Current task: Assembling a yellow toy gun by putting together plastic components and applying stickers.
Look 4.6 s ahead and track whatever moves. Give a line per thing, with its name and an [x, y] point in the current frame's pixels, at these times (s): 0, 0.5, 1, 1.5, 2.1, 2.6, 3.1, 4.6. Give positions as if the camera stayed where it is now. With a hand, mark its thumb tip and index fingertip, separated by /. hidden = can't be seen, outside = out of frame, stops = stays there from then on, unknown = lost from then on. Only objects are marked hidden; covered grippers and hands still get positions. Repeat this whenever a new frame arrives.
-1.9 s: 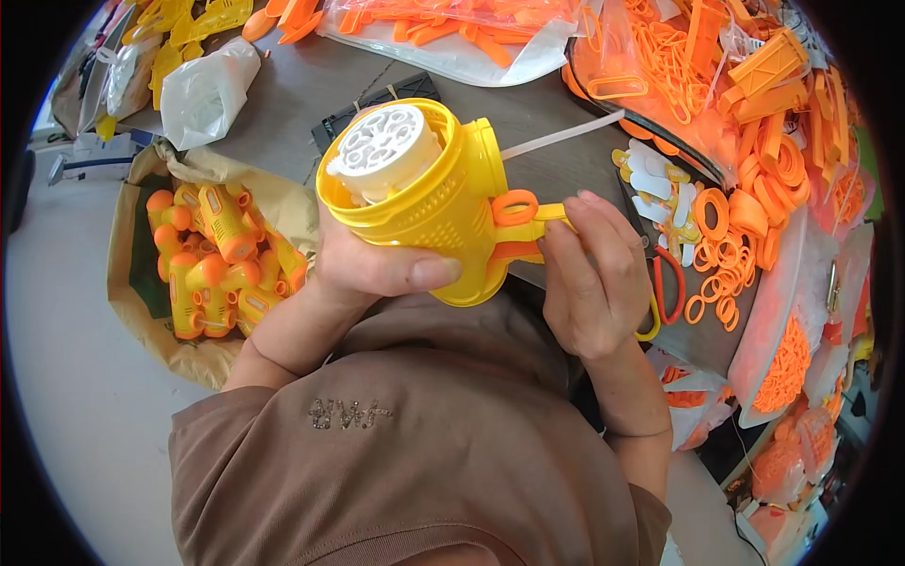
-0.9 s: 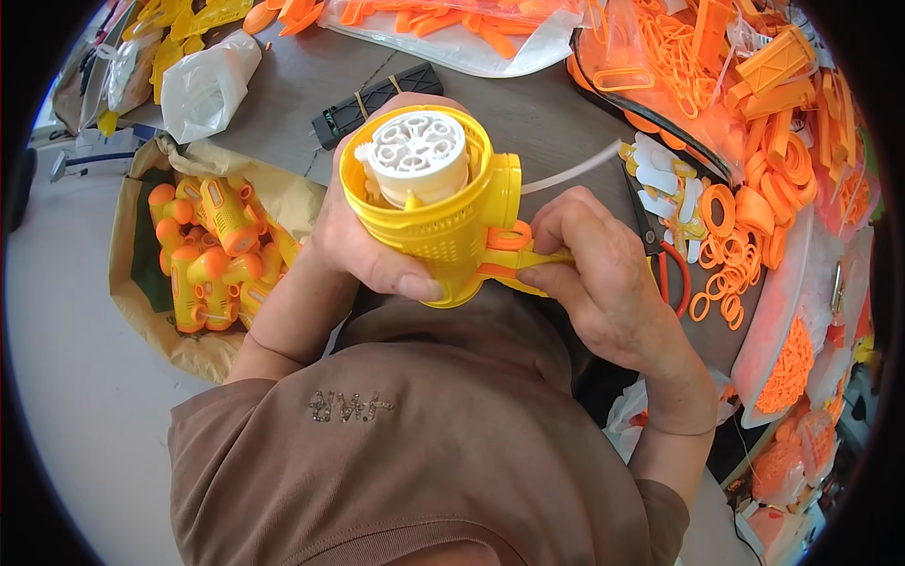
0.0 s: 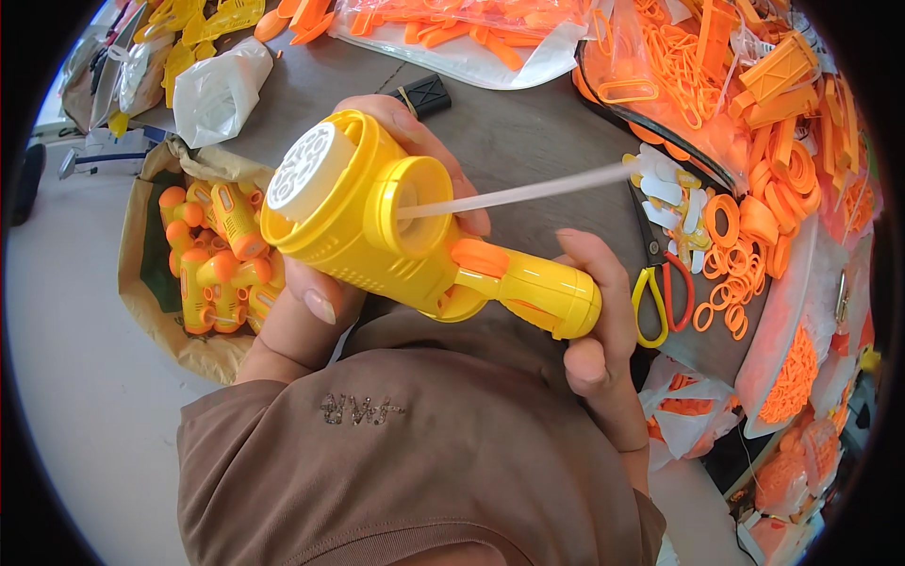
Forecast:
yellow toy bubble gun: [403, 233] [412, 261] [446, 249] [467, 238] [460, 235] [458, 243] [449, 210] [456, 163]
left hand: [321, 342]/[406, 104] [347, 342]/[425, 146] [315, 310]/[409, 96] [386, 305]/[389, 147] [418, 325]/[448, 141] [425, 268]/[444, 136] [382, 167]/[435, 90] [428, 167]/[463, 114]
right hand: [563, 389]/[567, 234] [598, 390]/[575, 269] [539, 392]/[605, 281] [540, 390]/[615, 257] [537, 295]/[603, 250] [535, 299]/[594, 256] [676, 300]/[618, 176] [684, 179]/[688, 167]

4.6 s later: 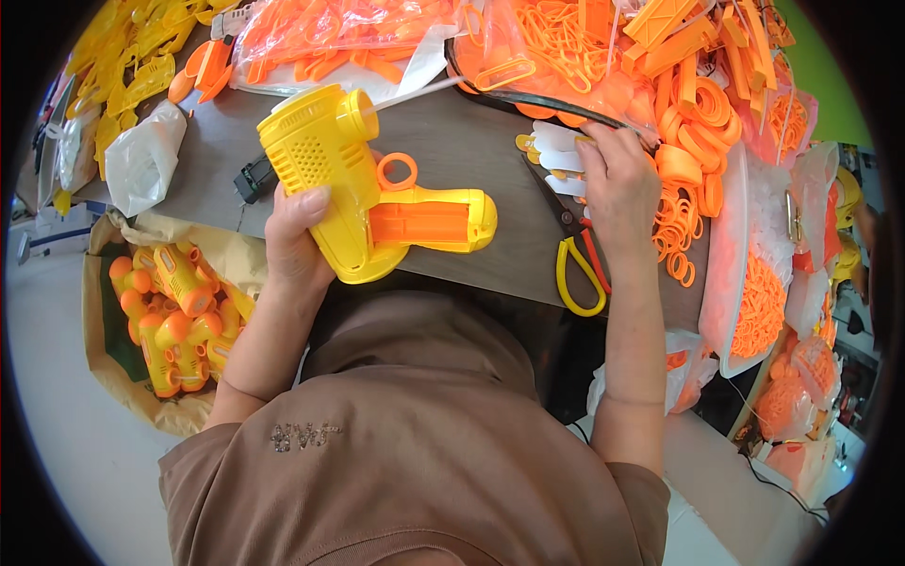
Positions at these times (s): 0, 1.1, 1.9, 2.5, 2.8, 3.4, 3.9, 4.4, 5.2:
yellow toy bubble gun: [346, 184] [338, 189] [340, 195] [371, 224] [374, 219] [443, 280] [440, 271] [445, 302] [438, 341]
small orange handle end cap: hidden hidden [494, 220] [509, 286] [510, 285] [491, 376] [487, 351] [488, 385] [523, 375]
large orange nozzle ring: [633, 175] [633, 175] [633, 175] [633, 175] [637, 173] [518, 160] [469, 211] [482, 250] [452, 304]
left hand: [317, 194]/[350, 137] [305, 201]/[351, 131] [318, 209]/[354, 137] [349, 260]/[393, 167] [343, 234]/[398, 158] [444, 310]/[488, 193] [472, 300]/[470, 159] [469, 338]/[476, 193] [442, 376]/[451, 270]
right hand: [584, 144]/[587, 132] [579, 133]/[584, 124] [494, 236]/[483, 198] [503, 302]/[502, 251] [634, 198]/[638, 190] [550, 192]/[543, 185] [504, 252]/[485, 164] [487, 284]/[458, 217] [448, 355]/[469, 303]

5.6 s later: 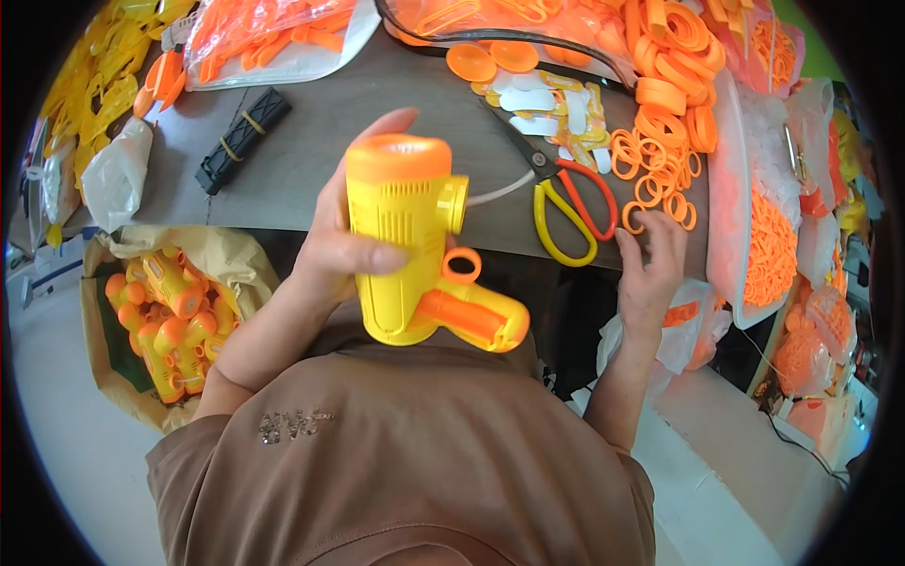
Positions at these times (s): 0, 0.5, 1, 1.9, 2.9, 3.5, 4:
yellow toy bubble gun: [406, 248] [391, 240] [386, 236] [386, 264] [394, 215] [375, 201] [420, 173]
small orange handle end cap: [520, 328] [511, 337] [500, 333] [477, 333] hidden hidden hidden
large orange nozzle ring: [399, 156] [381, 139] [377, 142] [370, 196] [448, 134] [461, 190] [506, 160]
small orange collar ring: [633, 218] [623, 211] [518, 197] [453, 234] [474, 220] [423, 262] [464, 224]
left hand: [396, 262]/[414, 126] [366, 243]/[406, 108] [367, 238]/[403, 114] [392, 293]/[389, 146] [432, 225]/[463, 117] [329, 201]/[344, 157] [159, 69]/[157, 67]
right hand: [640, 228]/[645, 219] [652, 220]/[628, 206] [541, 219]/[529, 153] [442, 269]/[472, 212] [436, 172]/[441, 93] [446, 224]/[467, 144] [504, 177]/[504, 129]

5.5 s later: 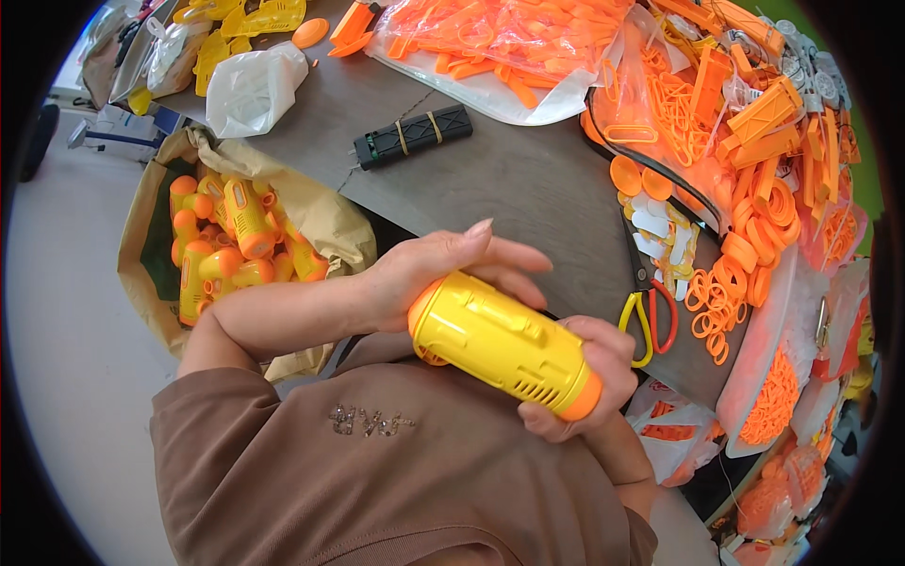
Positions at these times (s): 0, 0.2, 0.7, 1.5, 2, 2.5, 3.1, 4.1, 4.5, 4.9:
yellow toy bubble gun: [498, 344] [489, 389] [550, 239] [542, 260] [542, 259] [547, 271] [531, 230] [522, 226] [491, 189] [495, 196]
small orange handle end cap: hidden hidden hidden hidden hidden hidden hidden [500, 375] [563, 326] [596, 321]
large orange nozzle ring: [583, 396] [568, 448] [646, 269] [625, 261] [625, 262] [621, 251] [616, 236] [556, 127] [415, 106] [413, 155]
small orange collar ring: hidden hidden [577, 295] [576, 303] [575, 304] [575, 310] [584, 277] [556, 194] [458, 167] [471, 208]
orange domed rear cap: [421, 307] [414, 348] [479, 206] [470, 249] [469, 247] hidden hidden hidden hidden hidden
orange top trim piece: hidden hidden hidden hidden [537, 103] [556, 229] [545, 187] hidden hidden hidden
left hand: [482, 215]/[540, 264] [511, 270]/[558, 309] [551, 128]/[551, 118] [509, 104]/[525, 97] [536, 110]/[529, 98] [530, 266]/[555, 212] [528, 275]/[547, 190] [485, 271]/[551, 187] [483, 246]/[519, 148] [510, 270]/[513, 160]
right hand: [523, 409]/[597, 342] [519, 457]/[563, 414] [637, 258]/[645, 222] [611, 241]/[606, 225] [611, 244]/[607, 228] [622, 245]/[610, 237] [640, 191]/[602, 194] [624, 157]/[607, 106] [511, 380]/[587, 264] [527, 307]/[600, 256]

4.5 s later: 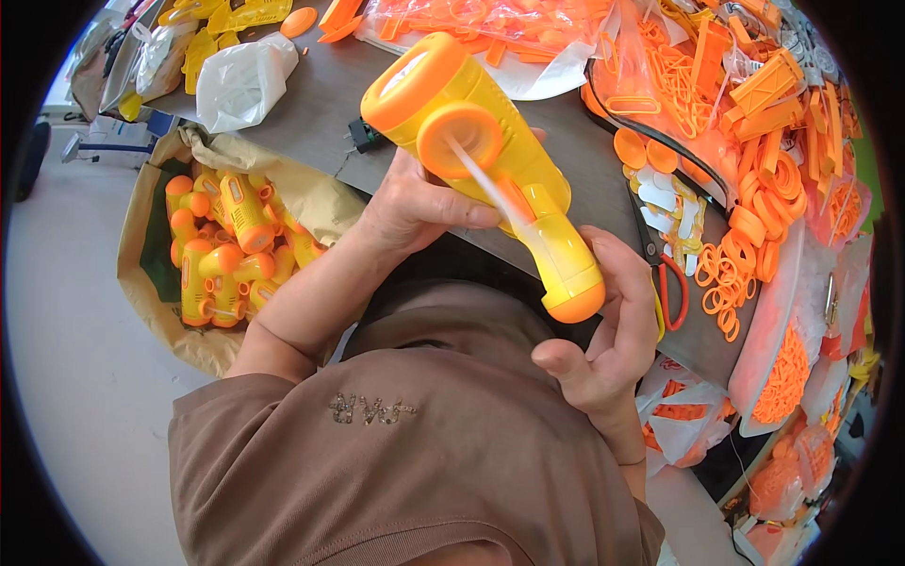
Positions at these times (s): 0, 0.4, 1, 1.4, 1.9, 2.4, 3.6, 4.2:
yellow toy bubble gun: [495, 163] [500, 171] [514, 181] [524, 200] [527, 192] [558, 204] [543, 184] [565, 195]
small orange handle end cap: [577, 303] [610, 298] [638, 279] hidden hidden hidden hidden hidden
large orange nozzle ring: [412, 81] [411, 132] [461, 129] [506, 134] [544, 102] [632, 228] hidden [644, 222]
small orange collar ring: [460, 141] [475, 184] [540, 171] [572, 173] [587, 154] [581, 253] hidden [593, 247]
orange domed rear cap: hidden hidden hidden hidden [510, 275] hidden [509, 170] [511, 149]
left hand: [490, 222]/[521, 122] [518, 247]/[515, 135] [541, 250]/[531, 163] [533, 240]/[539, 139] [529, 153]/[526, 108] [541, 206]/[553, 155] [546, 201]/[545, 139] [517, 164]/[524, 122]
right hand: [525, 362]/[598, 238] [538, 285]/[612, 229] [590, 245]/[627, 225] [592, 247]/[606, 237] [607, 252]/[584, 239] [628, 277]/[632, 260] [583, 174]/[582, 168] [701, 220]/[706, 221]

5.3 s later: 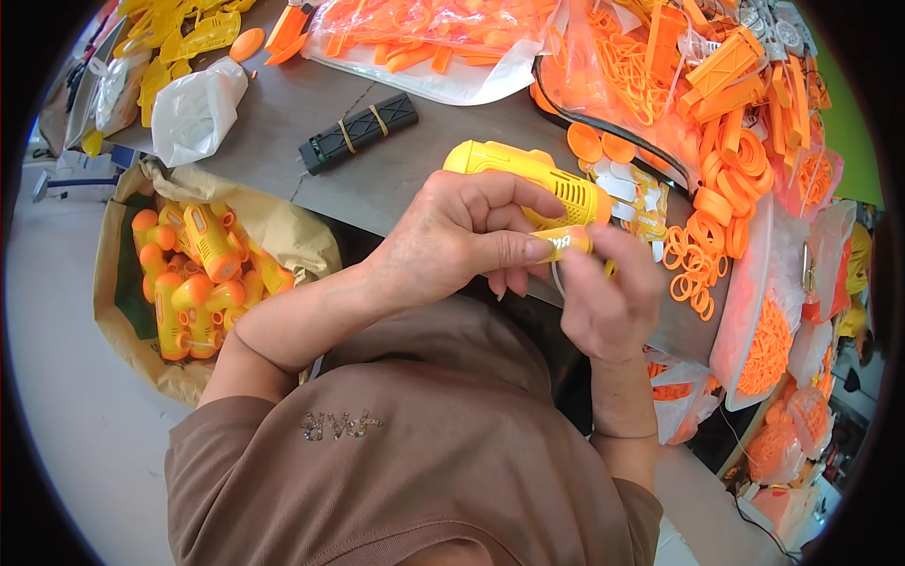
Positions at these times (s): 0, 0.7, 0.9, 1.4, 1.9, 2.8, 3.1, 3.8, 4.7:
yellow toy bubble gun: [530, 173] [530, 173] [530, 173] [530, 173] [530, 173] [530, 173] [523, 182] [527, 192] [535, 196]
oval Bubble sticker: [561, 242] [524, 208] [501, 176] [479, 201] [477, 225] [580, 213] [584, 192] [539, 195] [539, 202]
white sticker backing paper: hidden hidden hidden hidden hidden [448, 209] [459, 238] [491, 263] [498, 256]
left hand: [542, 241]/[555, 220] [542, 226]/[545, 239] [520, 186]/[533, 201] [499, 213]/[504, 212] [491, 235]/[498, 221] [473, 220]/[478, 201] [453, 222]/[455, 214] [474, 244]/[480, 235] [471, 244]/[478, 231]
right hand: [571, 252]/[573, 248] [536, 201]/[543, 201] [539, 189]/[551, 174] [505, 231]/[511, 230] [519, 246]/[530, 252] [569, 232]/[594, 212] [590, 205]/[606, 180] [547, 210]/[560, 171] [556, 226]/[574, 193]

